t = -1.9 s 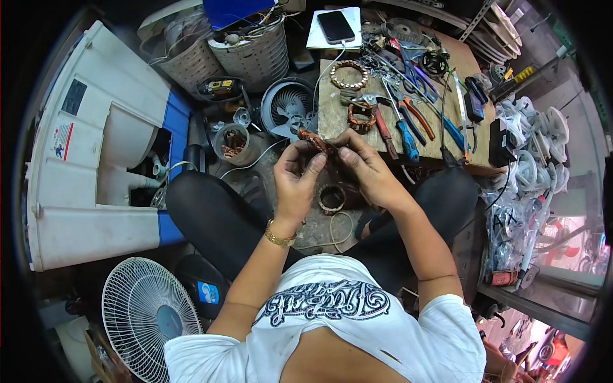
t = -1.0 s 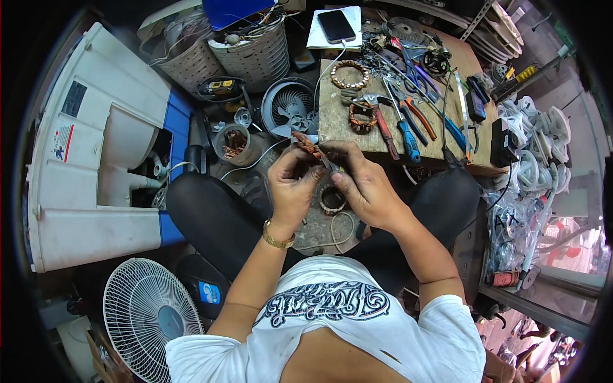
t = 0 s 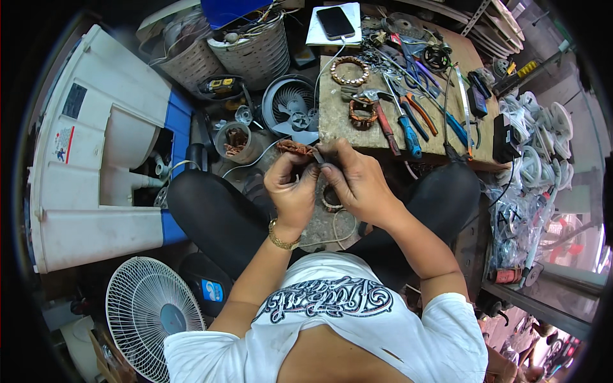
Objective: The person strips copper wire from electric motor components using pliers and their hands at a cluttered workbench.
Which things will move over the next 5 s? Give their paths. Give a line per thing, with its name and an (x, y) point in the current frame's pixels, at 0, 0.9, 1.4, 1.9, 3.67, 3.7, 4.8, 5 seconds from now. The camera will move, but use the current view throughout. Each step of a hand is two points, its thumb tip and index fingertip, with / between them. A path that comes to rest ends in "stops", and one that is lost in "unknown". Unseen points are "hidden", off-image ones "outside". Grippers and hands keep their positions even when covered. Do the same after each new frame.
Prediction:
copper wire coil: (296, 148) (301, 142) (298, 147) (297, 144) (317, 145) (317, 145) (310, 155) (318, 157)
yellow and black utility knife: (323, 163) (328, 155) (326, 166) (324, 163) (339, 156) (339, 156) (352, 148) (340, 156)
left hand: (316, 164)/(310, 157) (321, 158)/(316, 149) (317, 162)/(312, 158) (315, 160)/(309, 160) (320, 161)/(320, 147) (322, 163)/(320, 147) (310, 161)/(311, 147) (315, 160)/(319, 146)
right hand: (322, 170)/(322, 151) (330, 161)/(329, 138) (326, 171)/(326, 145) (322, 168)/(324, 146) (327, 160)/(330, 142) (329, 160)/(331, 142) (332, 156)/(336, 141) (323, 167)/(329, 149)

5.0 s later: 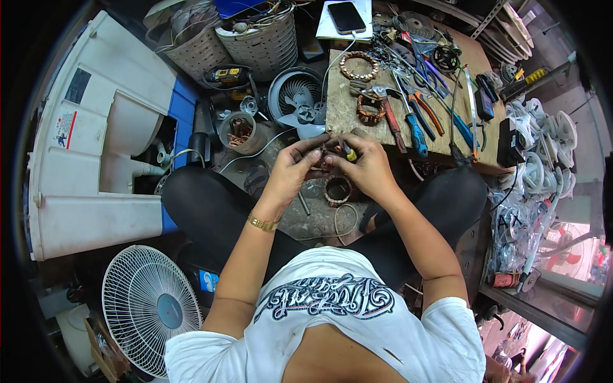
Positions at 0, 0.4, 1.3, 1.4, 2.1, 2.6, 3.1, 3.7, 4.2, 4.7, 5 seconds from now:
copper wire coil: (326, 150) (316, 150) (327, 137) (321, 136) (318, 140) (314, 140) (307, 134) (312, 134) (316, 134) (317, 139) (309, 139)
yellow and black utility knife: (348, 150) (348, 151) (370, 166) (382, 161) (342, 166) (337, 164) (330, 154) (337, 142) (360, 147) (353, 151) (336, 158)
left hand: (322, 154)/(327, 140) (310, 154)/(315, 142) (297, 135)/(322, 130) (300, 138)/(318, 130) (325, 154)/(321, 142) (325, 159)/(320, 146) (319, 150)/(314, 145) (323, 146)/(319, 135) (319, 144)/(318, 132) (319, 152)/(320, 137) (304, 149)/(307, 139)
right hand: (330, 161)/(337, 144) (334, 159)/(341, 144) (358, 170)/(353, 157) (360, 161)/(361, 147) (335, 171)/(339, 139) (333, 172)/(334, 147) (329, 161)/(331, 142) (331, 150)/(333, 138) (333, 152)/(338, 144) (335, 154)/(344, 145) (334, 162)/(337, 133)

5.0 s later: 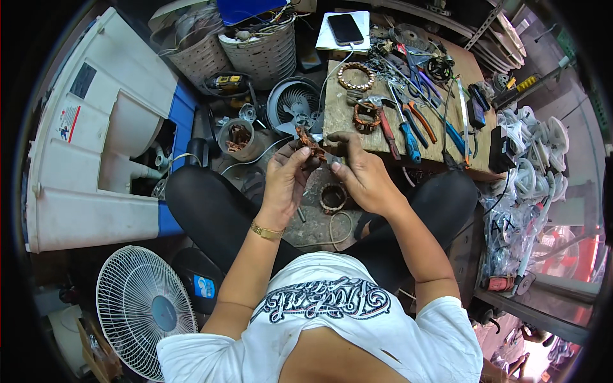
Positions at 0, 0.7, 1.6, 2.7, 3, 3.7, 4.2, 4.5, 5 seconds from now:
copper wire coil: (310, 143) (319, 143) (267, 147) (253, 165) (262, 166) (252, 179) (186, 151) (188, 149) (206, 146)
yellow and black utility knife: (336, 161) (357, 188) (335, 174) (307, 169) (298, 160) (257, 108) (270, 160) (262, 164) (248, 137)
left hand: (306, 152)/(309, 143) (315, 155)/(316, 141) (277, 149)/(271, 140) (271, 162)/(264, 159) (273, 164)/(270, 163) (262, 179)/(264, 174) (185, 154)/(191, 143) (183, 151)/(191, 143) (207, 150)/(214, 140)
right hand: (334, 165)/(338, 138) (339, 149)/(329, 153) (332, 158)/(329, 155) (281, 176)/(286, 163) (286, 173)/(296, 161) (247, 123)/(250, 109) (272, 164)/(273, 163) (266, 165)/(268, 165) (240, 146)/(244, 130)

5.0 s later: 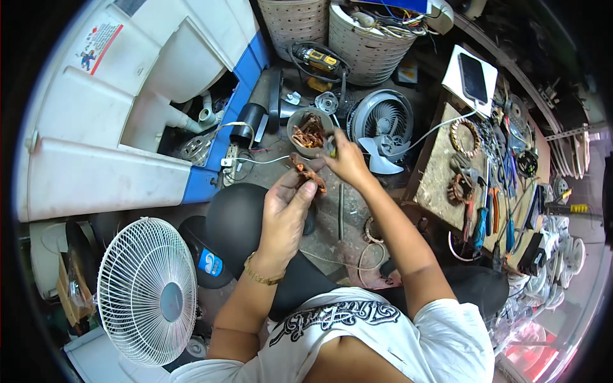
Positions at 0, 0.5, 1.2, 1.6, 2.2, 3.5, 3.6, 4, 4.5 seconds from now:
copper wire coil: (307, 172) (366, 219) (390, 264) (404, 263) (379, 237) (390, 255) (390, 256) (391, 256) (386, 250)
yellow and black utility knife: (333, 148) (393, 256) (403, 287) (415, 297) (432, 263) (414, 274) (408, 278) (401, 281) (401, 272)
left hand: (313, 184)/(317, 164) (376, 242)/(380, 212) (403, 282)/(406, 266) (403, 275)/(410, 255) (380, 246)/(386, 231) (387, 265)/(394, 247) (389, 265)/(394, 246) (390, 268)/(394, 254) (389, 263)/(390, 255)
right hand: (321, 156)/(330, 137) (384, 262)/(397, 233) (397, 292)/(413, 277) (420, 288)/(417, 271) (410, 260)/(415, 254) (400, 280)/(417, 255) (400, 284)/(417, 257) (395, 286)/(411, 265) (396, 279)/(408, 262)

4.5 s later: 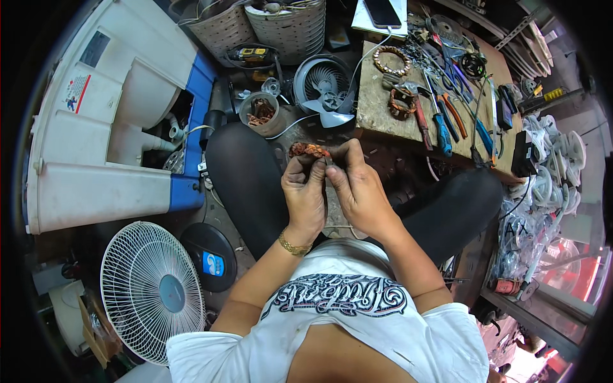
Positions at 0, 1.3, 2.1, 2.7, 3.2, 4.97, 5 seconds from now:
copper wire coil: (309, 150) (324, 161) (329, 162) (336, 163) (336, 168) (353, 159) (363, 157)
yellow and black utility knife: (330, 165) (346, 182) (350, 196) (347, 187) (354, 178) (378, 177) (386, 176)
left hand: (317, 162)/(318, 155) (339, 178)/(338, 166) (335, 179)/(335, 168) (327, 167)/(338, 162) (324, 163)/(335, 161) (276, 100)/(283, 100) (291, 99)/(296, 101)
right hand: (327, 171)/(335, 154) (342, 190)/(348, 159) (344, 178)/(344, 163) (341, 168)/(341, 167) (335, 184)/(347, 167) (366, 165)/(368, 165) (371, 164)/(372, 163)

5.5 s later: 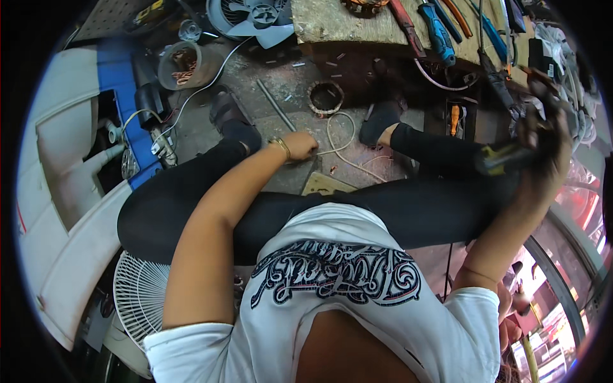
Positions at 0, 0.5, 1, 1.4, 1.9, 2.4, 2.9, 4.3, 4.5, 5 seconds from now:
copper wire coil: (541, 86) (531, 96) (496, 101) (411, 99) (232, 73) (232, 35) (234, 24) (238, 18) (241, 6) (239, 6)
yellow and black utility knife: (508, 158) (494, 139) (480, 171) (472, 190) (392, 134) (372, 61) (288, 46) (286, 10) (287, 10) (283, 24)
left hand: (310, 156)/(311, 151) (341, 172)/(340, 170) (203, 71)/(198, 60) (330, 59)/(396, 127) (140, 89)/(190, 50) (208, 38)/(240, 14) (208, 33)/(235, 9) (238, 18)/(241, 7) (263, 17)/(250, 1) (257, 21)/(254, 2)
right hand: (562, 113)/(548, 89) (549, 108)/(541, 98) (525, 118)/(514, 123) (433, 154)/(435, 141) (349, 145)/(352, 107) (345, 14)/outside (285, 65)/(276, 9) (292, 15)/(287, 0) (293, 17)/(286, 3) (293, 43)/(291, 1)

